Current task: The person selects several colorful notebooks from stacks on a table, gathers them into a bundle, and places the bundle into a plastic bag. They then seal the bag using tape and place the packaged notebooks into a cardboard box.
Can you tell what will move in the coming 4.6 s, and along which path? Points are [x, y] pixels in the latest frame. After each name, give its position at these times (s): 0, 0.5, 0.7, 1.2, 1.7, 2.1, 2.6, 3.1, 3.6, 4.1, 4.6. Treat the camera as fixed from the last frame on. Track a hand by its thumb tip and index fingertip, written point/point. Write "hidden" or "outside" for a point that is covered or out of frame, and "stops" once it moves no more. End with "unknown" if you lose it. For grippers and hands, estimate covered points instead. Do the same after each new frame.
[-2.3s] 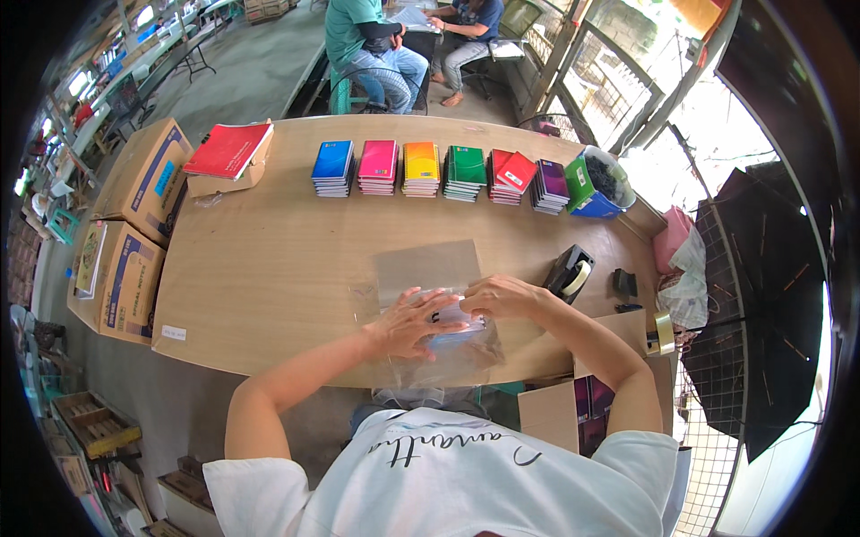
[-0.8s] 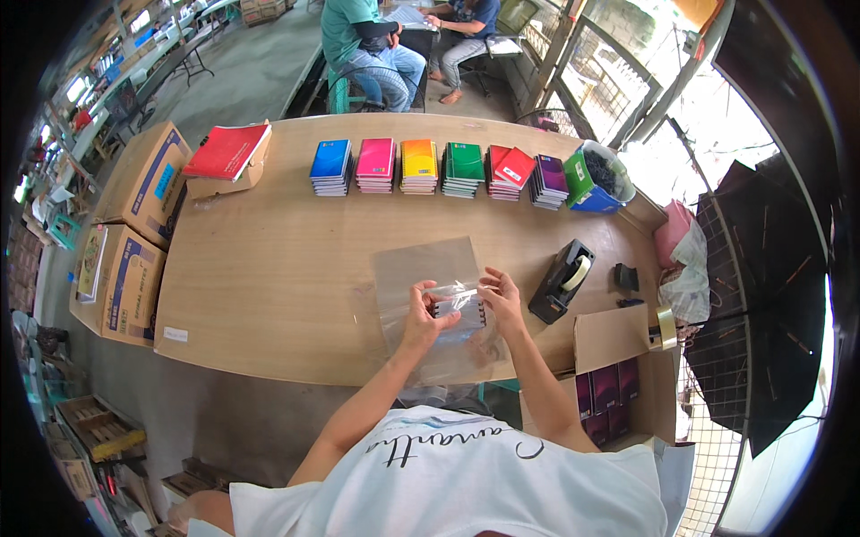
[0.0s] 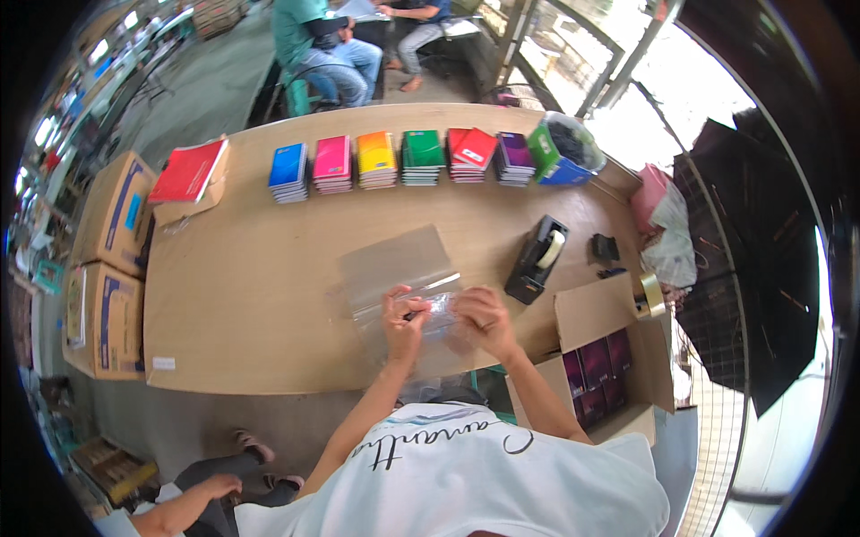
plastic-wrapped notebook pack: [434, 317] [437, 313] [441, 314] [439, 319] [436, 312] [449, 336] [601, 413] [592, 410] hidden hidden hidden
left hand: [430, 312]/[429, 308] [433, 310]/[430, 310] [436, 313]/[434, 313] [430, 315]/[426, 299] [438, 329]/[416, 279] [431, 367]/[424, 325] [383, 371]/[386, 320] [395, 381]/[391, 324] [406, 385]/[409, 332] [330, 240]/[311, 225] [287, 173]/[274, 170]
right hand: [476, 308]/[473, 298] [539, 287]/[536, 292] [504, 302]/[498, 308] [446, 319]/[454, 336] [439, 332]/[455, 344] [470, 339]/[468, 331] [610, 415]/[611, 399] [610, 378]/[608, 377] [635, 321]/[639, 316] [334, 226]/[332, 220] [354, 156]/[366, 160]

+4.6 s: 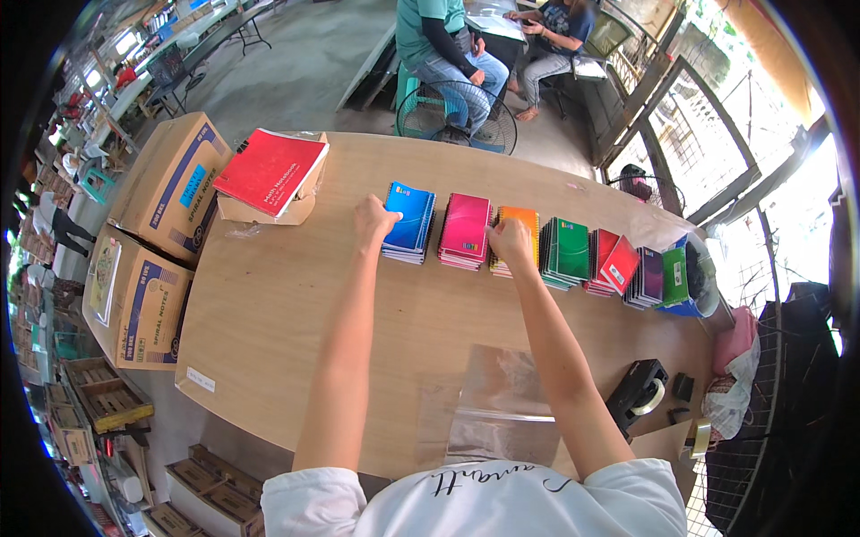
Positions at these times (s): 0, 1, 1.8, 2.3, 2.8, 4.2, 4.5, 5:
bundle of spiral notebooks with blue cover: [407, 216] [420, 315] [461, 305] [476, 319] [485, 325] [508, 336] [526, 364] [525, 354]
pink spiral notebook: [465, 223] [471, 225] [456, 301] [450, 312] [459, 309] hidden hidden hidden
yellow spiral notebook: [521, 231] [521, 231] [519, 232] [477, 314] [488, 321] [489, 312] hidden hidden
green spiral notebook: [568, 247] [568, 247] [568, 247] [573, 248] [549, 240] [510, 334] [518, 327] [553, 340]
red spiral notebook: [619, 264] [619, 264] [619, 264] [619, 264] [619, 264] [579, 268] [530, 365] [527, 356]
left hand: [397, 217]/[380, 206] [413, 310]/[414, 299] [448, 298]/[446, 286] [459, 318]/[466, 307] [472, 319]/[474, 306] [500, 330]/[495, 313] [508, 344]/[525, 344] [518, 354]/[514, 334]
right hand: [486, 230]/[498, 237] [474, 251]/[469, 233] [532, 237]/[548, 236] [561, 258]/[576, 256] [565, 265]/[557, 250] [608, 284]/[603, 260] [567, 368]/[548, 366] [654, 301]/[656, 281]

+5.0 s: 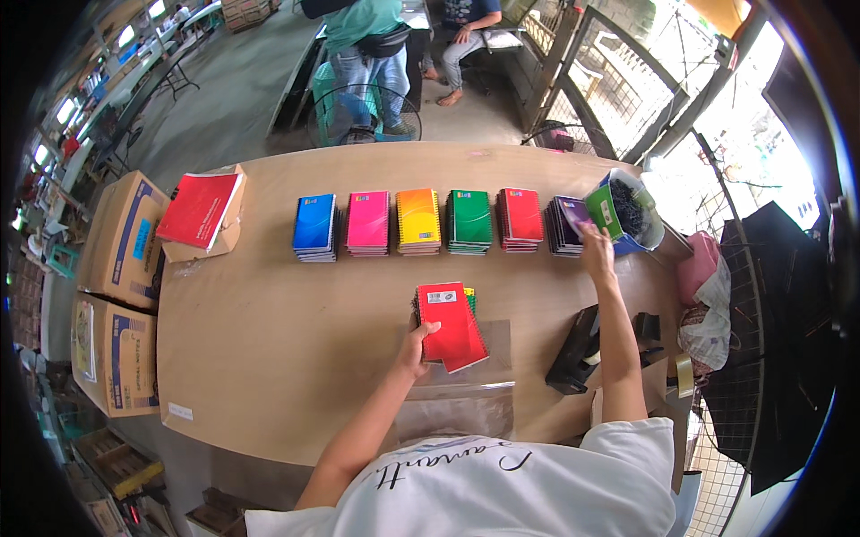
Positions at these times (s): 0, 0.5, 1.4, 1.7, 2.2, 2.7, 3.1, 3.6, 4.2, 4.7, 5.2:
bundle of spiral notebooks with blue cover: [447, 324] [453, 347] [455, 385] [441, 356] [444, 372] [468, 379] [435, 380] [522, 428] [441, 396] stops
green spiral notebook: [470, 303] [477, 321] [427, 365] [417, 366] [428, 329] [419, 331] [412, 332] hidden hidden hidden hidden
red spiral notebook: [450, 325] [454, 348] [459, 392] [443, 360] [441, 376] [467, 384] [456, 343] hidden hidden hidden hidden
purple spiral notebook: [575, 216] [512, 301] [554, 397] [542, 404] [517, 417] [478, 369] [427, 391] hidden hidden hidden hidden
left hand: [436, 325]/[433, 307] [437, 348]/[436, 325] [435, 377]/[448, 362] [417, 365]/[430, 344] [431, 369]/[445, 352] [446, 371]/[459, 350] [431, 373]/[441, 352] [462, 431]/[464, 396] [443, 426]/[421, 358] [441, 418]/[420, 362] [443, 412]/[421, 367]
right hand: [582, 243]/[579, 222] [536, 332]/[530, 308] [505, 338]/[499, 333] [463, 402]/[454, 397] [548, 335]/[526, 335] [531, 307]/[526, 311] [456, 441]/[457, 418] [538, 423]/[519, 390] [447, 424]/[473, 351] [438, 421]/[461, 358] [432, 425]/[459, 360]

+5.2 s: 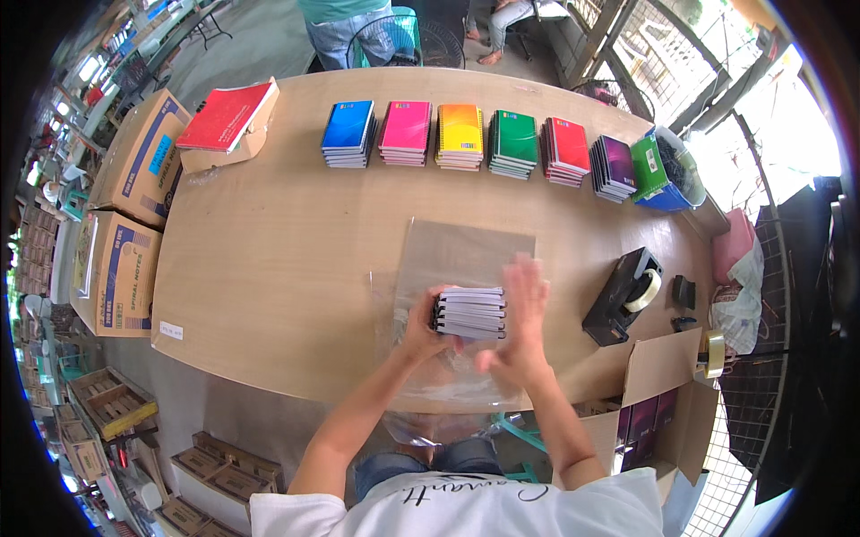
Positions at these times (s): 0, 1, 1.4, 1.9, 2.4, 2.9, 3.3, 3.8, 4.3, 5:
left hand: [471, 341]/[452, 286] [450, 387]/[437, 351] [451, 388]/[441, 356] [450, 388]/[445, 358] [446, 362]/[447, 353] [436, 328]/[431, 304] [482, 369]/[489, 328] [479, 374]/[488, 335] [479, 370]/[486, 329] [480, 356]/[488, 316]
right hand: [457, 352]/[502, 272] [454, 313]/[469, 279] [443, 301]/[460, 273] [442, 298]/[463, 273] [466, 375]/[477, 348] [521, 312]/[524, 312] [519, 283]/[527, 284] [483, 253]/[485, 253] [497, 241]/[494, 238] [475, 274]/[465, 270]

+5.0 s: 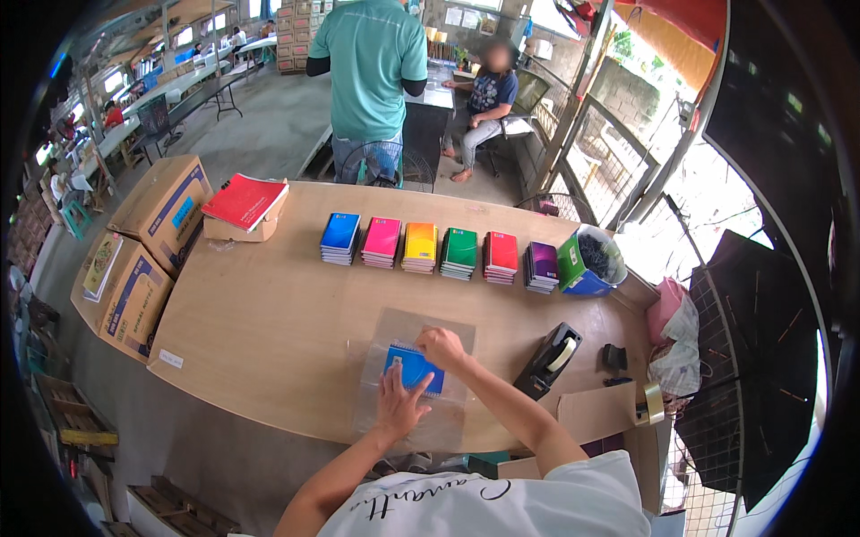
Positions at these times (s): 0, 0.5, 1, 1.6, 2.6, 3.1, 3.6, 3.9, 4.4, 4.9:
left hand: [426, 410]/[430, 376] [430, 412]/[417, 369] [433, 406]/[412, 363] [410, 407]/[414, 375] [401, 389]/[411, 373] [403, 388]/[412, 374] [399, 388]/[408, 372] [398, 390]/[407, 375] [407, 391]/[415, 367] [411, 393]/[409, 385]
right hand: [422, 350]/[414, 347] [414, 376]/[411, 372] [411, 377]/[412, 374] [421, 389]/[418, 371] [416, 393]/[414, 377] [550, 371]/[548, 378] [542, 383]/[538, 387] [489, 383]/[489, 379] [419, 381]/[459, 352] [411, 373]/[423, 331]

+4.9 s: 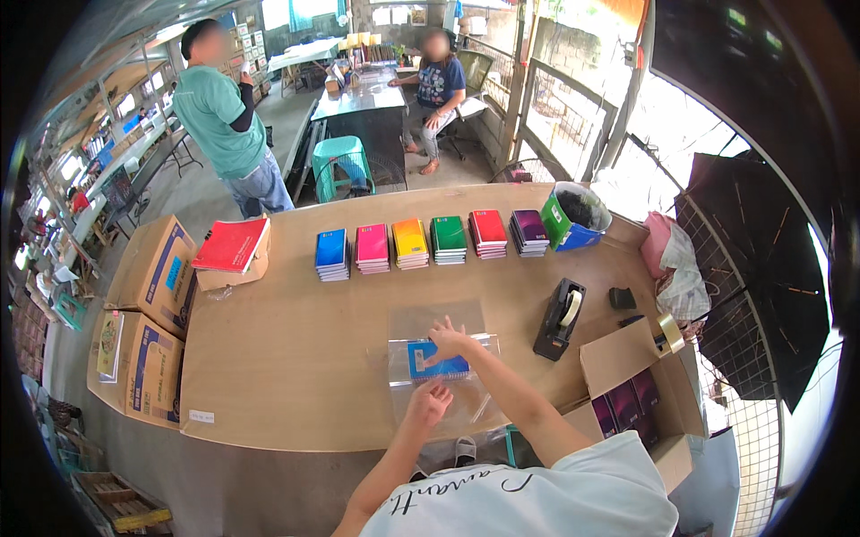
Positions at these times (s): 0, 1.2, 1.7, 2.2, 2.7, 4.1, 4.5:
bundle of spiral notebooks with blue cover: [438, 358] [432, 377] [442, 378] [441, 372] [442, 376] [446, 369] [443, 367]
clear plastic wrapping sheet: [442, 361] [432, 377] [442, 375] stops
left hand: [435, 383]/[431, 377] [408, 399]/[438, 381] [418, 407]/[450, 383] [407, 402]/[417, 372] [405, 400]/[442, 377] [450, 372]/[421, 332] [441, 374]/[425, 339]
right hand: [430, 365]/[429, 322] [452, 375]/[448, 372] [452, 362]/[450, 354] [477, 371]/[461, 365] [461, 368]/[459, 363] [449, 366]/[441, 319] [450, 374]/[445, 339]

